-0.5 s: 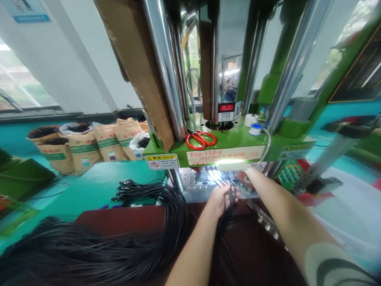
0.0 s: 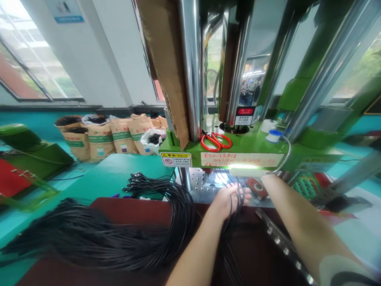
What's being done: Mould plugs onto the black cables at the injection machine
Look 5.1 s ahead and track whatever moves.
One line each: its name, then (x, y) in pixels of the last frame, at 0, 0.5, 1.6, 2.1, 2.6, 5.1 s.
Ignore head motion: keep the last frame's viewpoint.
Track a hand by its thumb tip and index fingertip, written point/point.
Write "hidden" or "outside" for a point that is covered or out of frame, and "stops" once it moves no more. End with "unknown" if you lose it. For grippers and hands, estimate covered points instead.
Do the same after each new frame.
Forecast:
metal plug holder bar: (285, 246) (285, 246) (285, 246) (285, 246) (280, 238) (231, 172)
metal plug holder bar: hidden hidden (264, 206) (255, 206) (248, 203) hidden
bunch of black cables with moulded plugs: (233, 208) (253, 221) (159, 193) (166, 204) hidden hidden
bunch of black cables with metal tips: hidden hidden outside outside outside (230, 206)
left hand: (238, 184)/(241, 185) (257, 195)/(265, 199) (144, 184)/(143, 187) (149, 183)/(165, 197) (167, 198)/(162, 215) (222, 175)/(217, 171)

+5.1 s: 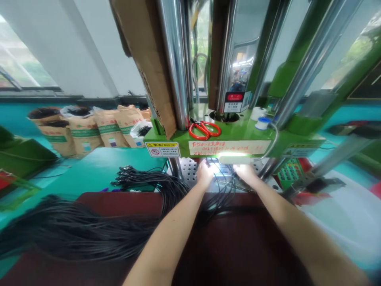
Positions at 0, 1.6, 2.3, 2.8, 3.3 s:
left hand: (213, 165)/(208, 161) (223, 162)/(219, 159) (218, 162)/(219, 162) (221, 163)/(220, 160) (222, 164)/(221, 156)
right hand: (235, 164)/(234, 167) (228, 161)/(223, 160) (222, 160)/(220, 162) (224, 165)/(222, 162) (223, 164)/(223, 163)

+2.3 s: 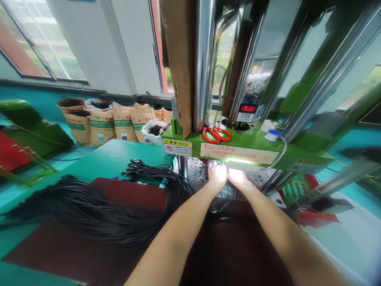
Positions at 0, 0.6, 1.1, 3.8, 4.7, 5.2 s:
bunch of black cables with metal tips: (221, 203) (223, 202) (222, 200) (220, 214) stops
left hand: (223, 168)/(224, 168) (226, 169)/(225, 166) (227, 170)/(226, 163) (152, 277)/(145, 268) (153, 276)/(146, 270) (152, 277)/(144, 263)
right hand: (227, 167)/(225, 169) (229, 172)/(227, 168) (228, 170)/(227, 170) outside/(310, 272) outside outside

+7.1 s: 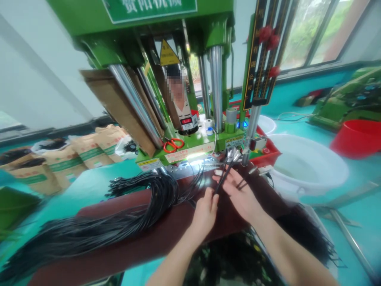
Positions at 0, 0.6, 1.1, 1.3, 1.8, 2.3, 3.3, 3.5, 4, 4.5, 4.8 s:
metal plug holder bar: (225, 164) (225, 164) (225, 164) (225, 164) (223, 165) (232, 179) (234, 180) (232, 180) (228, 180) (229, 180) (227, 185)
bunch of black cables with metal tips: (219, 185) (224, 222) (229, 222) (230, 226) (218, 217) (223, 225) (223, 221) (225, 222) (224, 224) (222, 223) (222, 227)
left hand: (218, 197)/(218, 199) (231, 218)/(232, 226) (237, 202)/(241, 214) (236, 200)/(242, 211) (223, 192)/(224, 196) (235, 199)/(233, 204) (225, 184)/(226, 190) (237, 192)/(232, 198) (233, 191)/(231, 198) (231, 190)/(230, 198) (229, 192)/(230, 200)
right hand: (226, 183)/(226, 164) (220, 211)/(210, 205) (224, 193)/(211, 186) (223, 198)/(210, 192) (231, 168)/(225, 165) (240, 189)/(237, 190) (241, 186)/(237, 181) (241, 187)/(235, 182) (237, 189)/(233, 183) (239, 188)/(234, 183) (236, 191)/(232, 185)

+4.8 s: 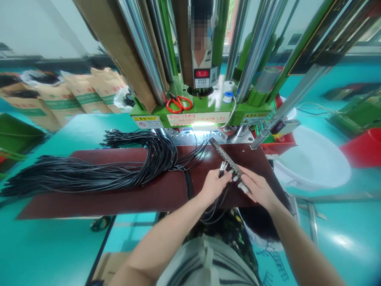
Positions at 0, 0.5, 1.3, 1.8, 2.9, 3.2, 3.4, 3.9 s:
bunch of black cables with metal tips: (217, 202) (216, 202) (215, 203) (214, 204) (211, 211) (215, 216) (210, 209) (208, 211)
left hand: (233, 172)/(231, 180) (220, 162)/(220, 171) (228, 165)/(225, 174) (221, 163)/(219, 178) (252, 263)/(256, 255) (216, 198)/(222, 206) (200, 163)/(199, 173) (182, 162)/(181, 171)

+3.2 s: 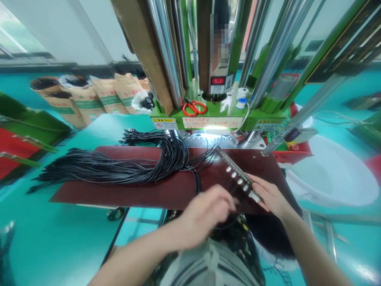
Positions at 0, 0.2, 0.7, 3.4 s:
bunch of black cables with metal tips: (204, 157) (204, 157) (204, 157) (212, 154)
bunch of black cables with metal tips: (223, 221) (218, 213) (216, 214) (218, 200)
left hand: (228, 200)/(233, 208) (212, 165)/(210, 175) (195, 163)/(193, 171) (225, 136)/(226, 138)
right hand: (250, 182)/(244, 175) (251, 181)/(246, 174) (251, 182)/(246, 174) (255, 172)/(255, 176)

